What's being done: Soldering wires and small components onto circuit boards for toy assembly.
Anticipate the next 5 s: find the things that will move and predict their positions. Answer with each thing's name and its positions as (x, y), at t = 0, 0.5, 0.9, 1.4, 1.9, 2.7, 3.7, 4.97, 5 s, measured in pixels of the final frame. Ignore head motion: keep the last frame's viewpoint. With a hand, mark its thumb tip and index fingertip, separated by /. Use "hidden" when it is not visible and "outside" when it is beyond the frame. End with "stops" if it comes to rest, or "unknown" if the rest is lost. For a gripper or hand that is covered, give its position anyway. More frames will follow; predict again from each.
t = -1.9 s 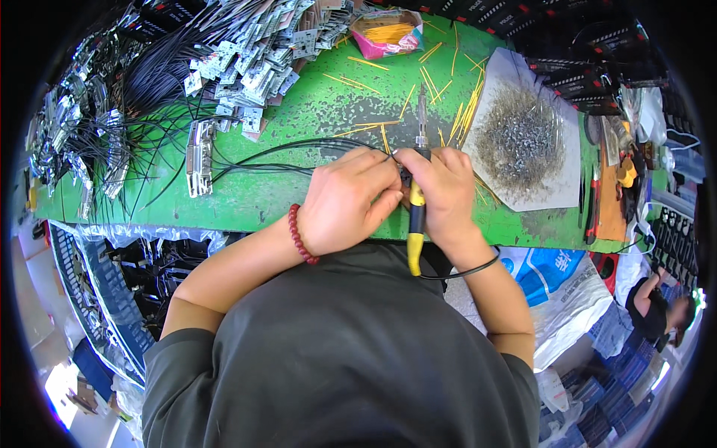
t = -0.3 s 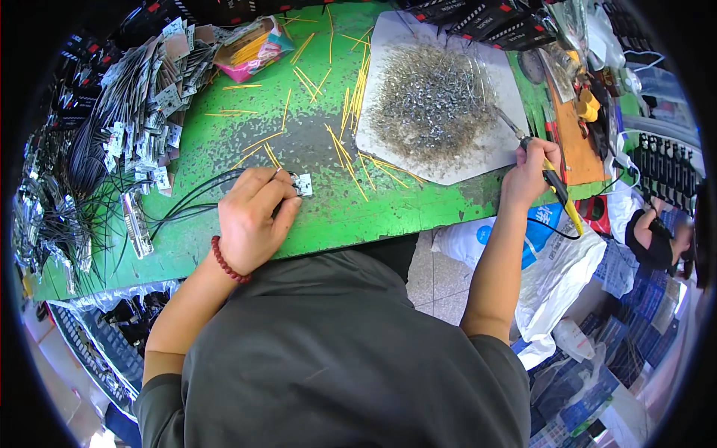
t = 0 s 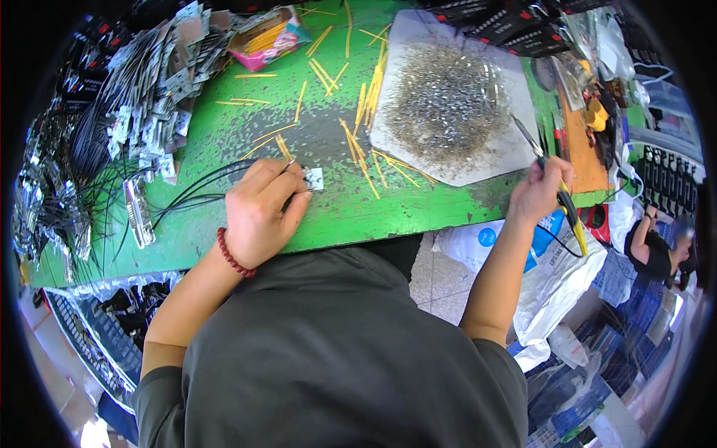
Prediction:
yellow and black soldering iron: (556, 184) (434, 225) (422, 226) (419, 227) (420, 225) (422, 223) (423, 221) (356, 197) (351, 195)
left hand: (302, 192)/(299, 188) (308, 187)/(303, 183) (311, 184)/(308, 180) (312, 184)/(311, 176) (313, 184)/(310, 179) (312, 181)/(302, 179) (313, 179)/(303, 176) (308, 171)/(300, 166) (308, 171)/(300, 166)
right hand: (548, 159)/(548, 164) (408, 213)/(417, 202) (390, 215)/(403, 203) (387, 215)/(403, 203) (395, 215)/(408, 202) (393, 211)/(406, 200) (395, 206)/(406, 188) (338, 183)/(330, 159) (336, 188)/(325, 162)

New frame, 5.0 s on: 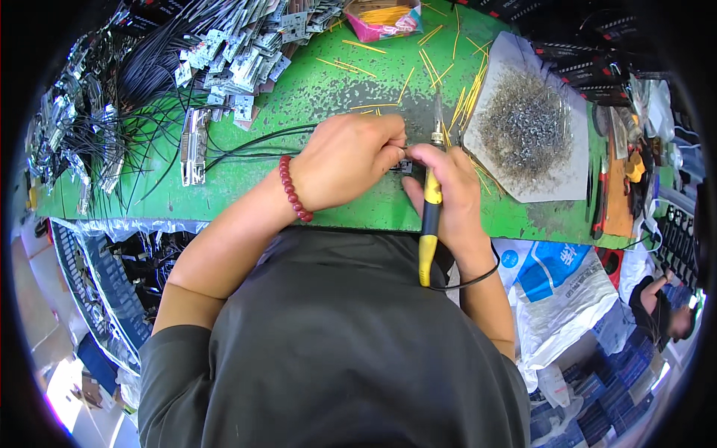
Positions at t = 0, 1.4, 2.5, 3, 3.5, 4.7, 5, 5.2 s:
yellow and black soldering iron: (432, 186) (504, 227) (494, 228) (477, 189) (456, 182) (473, 211) (472, 207) (465, 203)
small white circuit board: (404, 166) (409, 165) (409, 164) (409, 163) (410, 163) (412, 161) (413, 159) (415, 156)
left hand: (397, 153)/(390, 146) (401, 162)/(392, 159) (402, 161)/(392, 159) (399, 161)/(389, 159) (397, 165)/(391, 160) (397, 178)/(394, 173) (397, 179)/(395, 174) (401, 183)/(398, 178)
right hand: (414, 176)/(419, 149) (495, 216)/(485, 184) (476, 214)/(488, 204) (444, 166)/(454, 143) (422, 163)/(432, 139) (435, 188)/(459, 166) (433, 186)/(456, 162) (430, 181)/(451, 157)

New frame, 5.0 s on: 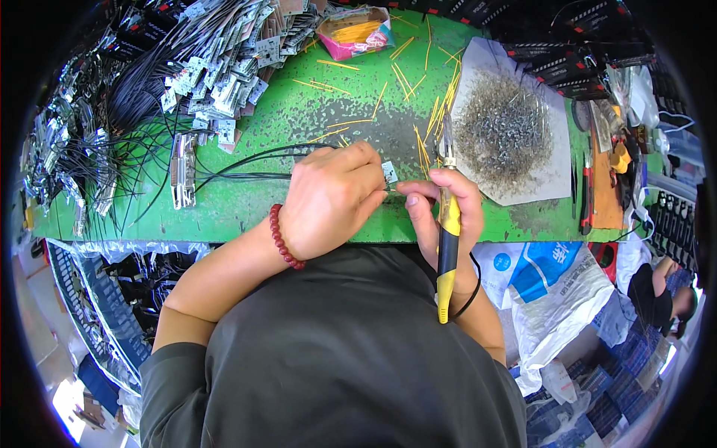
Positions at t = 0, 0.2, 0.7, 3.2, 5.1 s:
yellow and black soldering iron: (449, 215) (443, 211) (442, 212) (473, 234) (471, 239)
left hand: (375, 193)/(372, 189) (379, 197)/(375, 193) (379, 198)/(375, 196) (380, 176)/(374, 176) (379, 178)/(374, 178)
right hand: (410, 197)/(430, 172) (407, 193)/(425, 168) (407, 192)/(425, 169) (451, 222)/(462, 210) (445, 226)/(457, 216)

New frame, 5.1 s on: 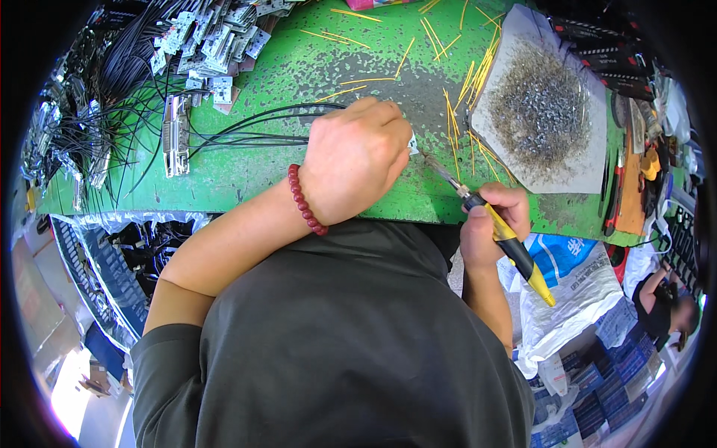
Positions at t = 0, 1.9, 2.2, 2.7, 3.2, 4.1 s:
yellow and black soldering iron: (497, 226) (501, 223) (506, 223) (499, 215) stops
right hand: (469, 208)/(484, 197) (481, 208)/(493, 193) (483, 205)/(495, 191) (471, 193)/(484, 184) (473, 193)/(485, 184) (481, 197)/(489, 183)

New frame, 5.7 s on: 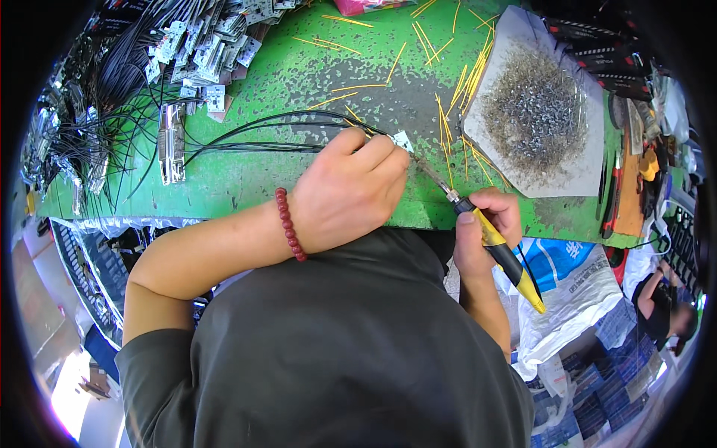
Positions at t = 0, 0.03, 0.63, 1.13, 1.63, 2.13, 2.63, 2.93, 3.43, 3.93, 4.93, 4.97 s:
yellow and black soldering iron: (485, 230) (485, 229) (484, 232) (478, 233) (488, 234) (489, 227) (488, 222) (577, 230) (583, 231) (480, 196) (446, 190) (457, 188)
small white circuit board: (402, 141) (402, 141) (403, 142) (401, 143) (402, 143) (400, 143) (404, 145) (397, 143) (390, 147) (399, 145) (399, 163) (400, 161)
left hand: (381, 190)/(397, 160) (381, 190)/(397, 160) (381, 190)/(397, 160) (380, 190)/(397, 160) (382, 190)/(399, 161) (380, 187)/(396, 162) (381, 181)/(400, 160) (375, 179)/(398, 160) (371, 186)/(395, 162) (372, 155)/(380, 146) (377, 163)/(376, 156) (377, 162)/(377, 155)
right hand: (460, 210)/(476, 200) (459, 211)/(475, 200) (455, 214)/(473, 203) (448, 213)/(466, 202) (463, 217)/(481, 205) (465, 211)/(487, 197) (457, 206)/(488, 189) (559, 205)/(579, 200) (590, 213)/(590, 195) (452, 172)/(462, 167) (415, 181)/(426, 157) (424, 178)/(436, 156)

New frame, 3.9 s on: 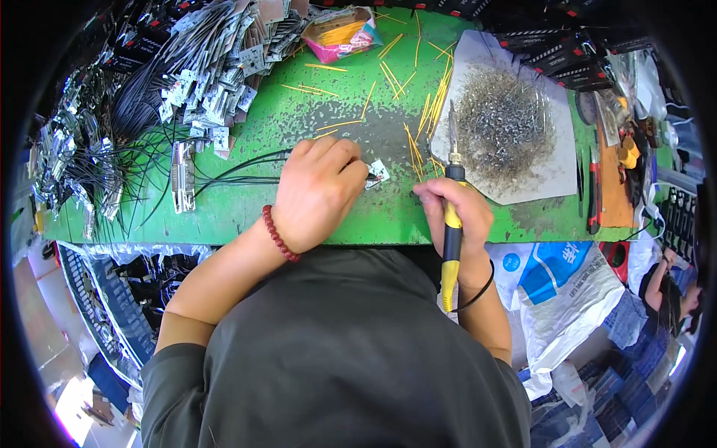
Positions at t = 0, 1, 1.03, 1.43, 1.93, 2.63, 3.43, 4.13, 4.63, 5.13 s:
yellow and black soldering iron: (453, 208) (421, 207) (430, 205) (533, 207) (482, 209) (607, 284) (441, 209) (389, 47) (407, 192) (450, 202)
bunch of black wires: (266, 168) (271, 168) (271, 167) (251, 187) (274, 170) (274, 170) (274, 170) (261, 177) (256, 179) (246, 175)
small white circuit board: (378, 172) (379, 189) (379, 186) (363, 193) (374, 189) (374, 189) (374, 189) (374, 189) (379, 182) (386, 180)
black plastic toy car body: hidden hidden hidden outside outside (314, 174) (368, 219) (327, 83) (331, 88) (331, 88)
left hand: (355, 183)/(361, 174) (360, 190)/(357, 184) (360, 189)/(358, 183) (345, 199)/(349, 185) unknown
right hand: (426, 191)/(432, 185) (395, 203)/(399, 180) (402, 200)/(408, 178) (514, 179)/(520, 166) (463, 175)/(468, 165) (544, 210)/(623, 187) (420, 202)/(420, 189) (384, 56)/(367, 42) (384, 204)/(390, 179) (393, 197)/(415, 173)

